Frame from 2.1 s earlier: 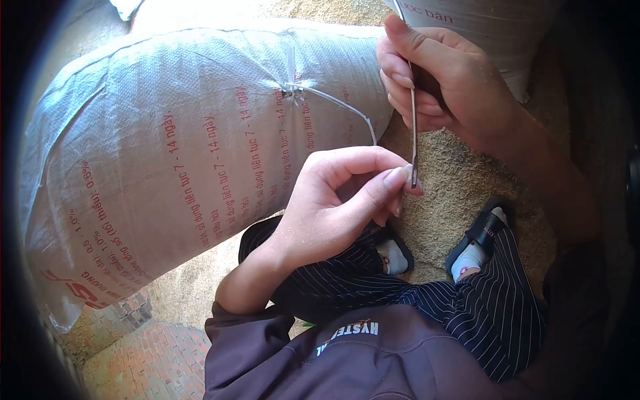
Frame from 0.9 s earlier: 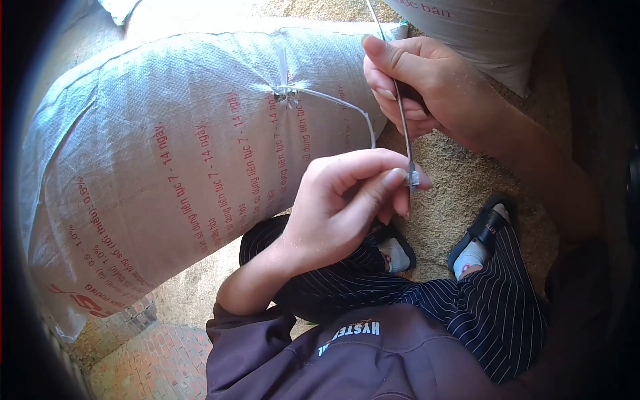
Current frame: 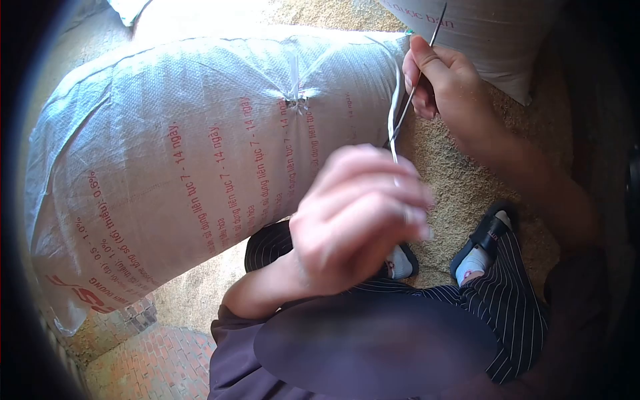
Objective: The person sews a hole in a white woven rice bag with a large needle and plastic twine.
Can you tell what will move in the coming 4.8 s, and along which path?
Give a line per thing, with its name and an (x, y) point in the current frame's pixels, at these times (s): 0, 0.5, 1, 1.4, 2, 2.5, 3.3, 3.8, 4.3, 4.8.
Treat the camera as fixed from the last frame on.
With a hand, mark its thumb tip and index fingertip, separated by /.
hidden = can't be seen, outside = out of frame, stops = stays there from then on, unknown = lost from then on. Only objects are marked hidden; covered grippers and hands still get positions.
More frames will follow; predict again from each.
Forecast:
large metal needle: (417, 80) (385, 66) (340, 106) (348, 132) (341, 140) (340, 139) (303, 158) (299, 149) (296, 147) (306, 152)
white plastic twine: (392, 115) (360, 164) (367, 169) (372, 178) (358, 180) (367, 175) (324, 223) (320, 216) (318, 216) (327, 221)
left hand: (410, 212)/(404, 211) (226, 205)/(228, 204) (341, 178)/(338, 174) (353, 175)/(348, 173) (348, 173)/(342, 168) (349, 174)/(343, 170) (297, 171)/(294, 165) (303, 167)/(303, 161) (294, 163)/(293, 157) (297, 163)/(295, 159)
right hand: (412, 37)/(414, 82) (387, 19)/(341, 72) (353, 112)/(353, 118) (363, 136)/(369, 145) (355, 141)/(361, 152) (354, 142)/(362, 150) (307, 170)/(305, 184) (305, 164)/(303, 175) (306, 170)/(300, 178) (310, 165)/(318, 178)

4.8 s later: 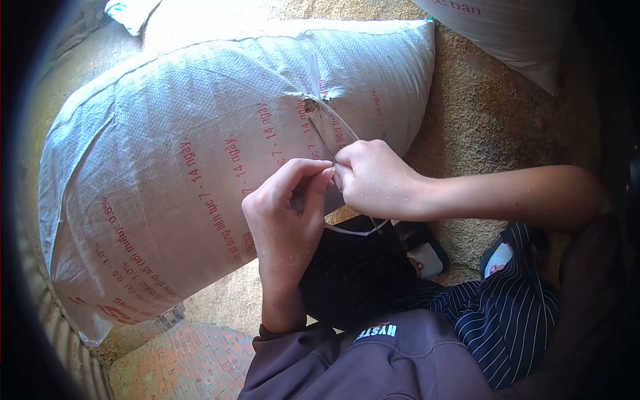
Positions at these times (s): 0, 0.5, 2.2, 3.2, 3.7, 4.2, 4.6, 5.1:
large metal needle: (333, 157) (319, 145) (272, 21) outside outside outside outside outside
white plastic twine: (360, 233) (345, 231) (328, 122) (328, 59) (359, 53) (355, 46) (351, 27) (392, 35)
left hand: (325, 172)/(323, 167) (318, 172)/(316, 169) (291, 161)/(288, 146) (299, 107)/(288, 73) (302, 97)/(297, 105) (280, 95)/(280, 109) (281, 76)/(284, 93) (295, 100)/(287, 99)
right hand: (339, 171)/(347, 183) (327, 170)/(328, 182) outside unknown

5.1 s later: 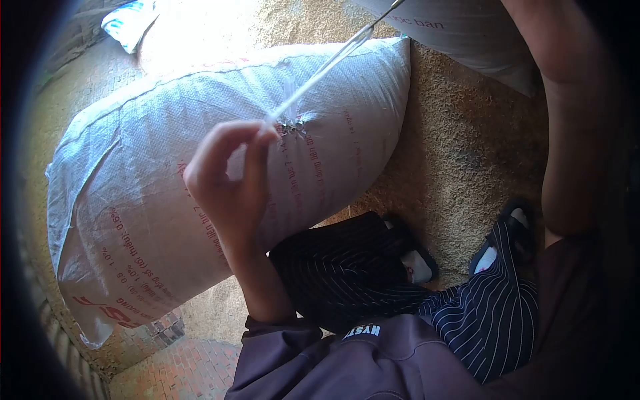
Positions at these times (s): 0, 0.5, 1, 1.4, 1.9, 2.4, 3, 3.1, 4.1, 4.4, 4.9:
large metal needle: (395, 5) (423, 93) (318, 146) (313, 147) (306, 159) (309, 161) (302, 178) stops
white plastic twine: (320, 75) (392, 114) (328, 108) (330, 101) (329, 131) (330, 130) (331, 244) (332, 242) (324, 170) (324, 162) (322, 163)
left hand: (265, 128)/(259, 127) (335, 210)/(333, 205) (325, 207)/(308, 183) (324, 202)/(307, 179) (325, 204)/(308, 179) (315, 201)/(306, 174) (313, 202)/(305, 178) (313, 200)/(305, 177) (324, 206)/(338, 212) (317, 192)/(333, 194) (315, 195)/(326, 195)
right hand: outside/(497, 5) (401, 51)/(397, 94) (334, 145)/(335, 145) (326, 150)/(326, 152) (313, 161)/(312, 165) (317, 169)/(319, 167) (306, 175)/(303, 176) (308, 172)/(304, 176) (315, 115)/(324, 116) (300, 98)/(300, 99) (288, 97)/(282, 95)

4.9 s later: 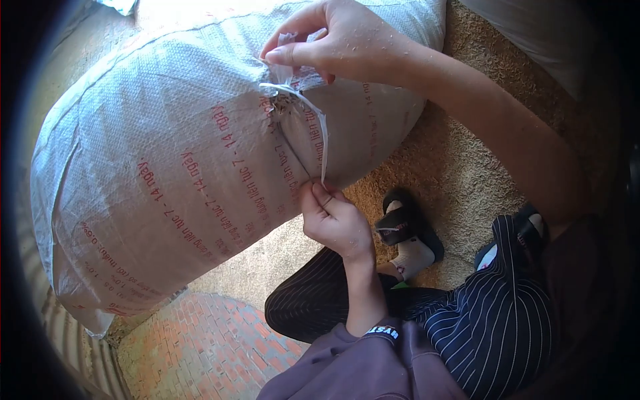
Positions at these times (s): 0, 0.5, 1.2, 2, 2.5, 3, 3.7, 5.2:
large metal needle: (297, 158) (302, 159) (290, 152) (253, 39) (290, 27) (493, 138) (477, 179) (331, 138)
white plastic twine: (324, 140) (336, 148) (322, 148) (321, 96) (271, 117) (279, 141) (299, 172) (308, 179)
left hand: (313, 182)/(327, 181) (333, 189)/(336, 184) (305, 192)/(315, 189) (308, 167)/(308, 171) (246, 113)/(221, 83) (359, 194)/(372, 174) (361, 232)/(387, 215) (372, 263)/(372, 248)
right hand: (275, 59)/(270, 56) (282, 63)/(272, 56) (270, 58)/(264, 56) outside unknown

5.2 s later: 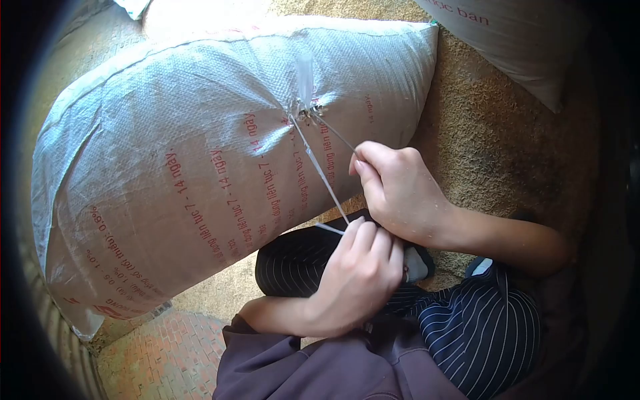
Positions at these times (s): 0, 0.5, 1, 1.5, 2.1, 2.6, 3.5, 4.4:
large metal needle: (352, 149) (351, 171) (327, 138) (323, 140) (326, 167) (326, 177) (324, 169) (332, 160)
white plastic twine: (328, 185) (329, 179) (320, 171) (305, 181) (302, 183) (305, 178) (300, 172) (316, 173)
left hand: (384, 259)/(383, 245) (388, 276)/(387, 260) (384, 255)/(381, 238) (353, 227)/(346, 234) (334, 220)/(328, 222) (334, 210)/(335, 206) (332, 204)/(326, 201) (352, 209)/(353, 200)
right hand: (364, 161)/(359, 163) (360, 178)/(355, 193) (337, 149)/(340, 159) (333, 162)/(335, 172) (323, 136)/(331, 137) (326, 132)/(329, 139) (310, 117)/(324, 90) (334, 154)/(335, 163)

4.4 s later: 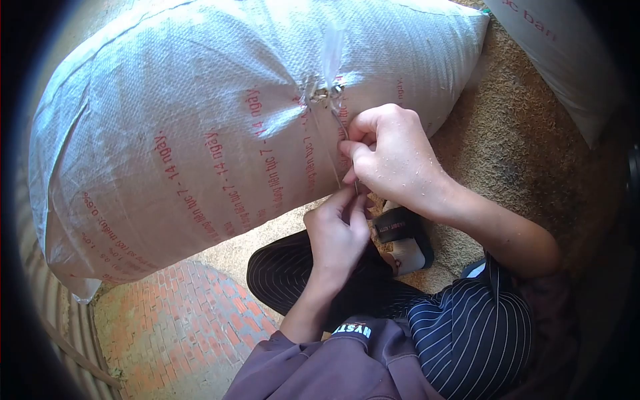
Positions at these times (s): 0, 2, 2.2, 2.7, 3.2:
large metal needle: (349, 145) outside (420, 29) (598, 270) hidden
white plastic twine: (330, 155) (314, 93) (351, 106) (425, 155) (377, 142)
left hand: (362, 201)/(366, 191) (378, 133)/(345, 102) (377, 137)/(367, 121) (388, 125)/(389, 96) (382, 150)/(376, 138)

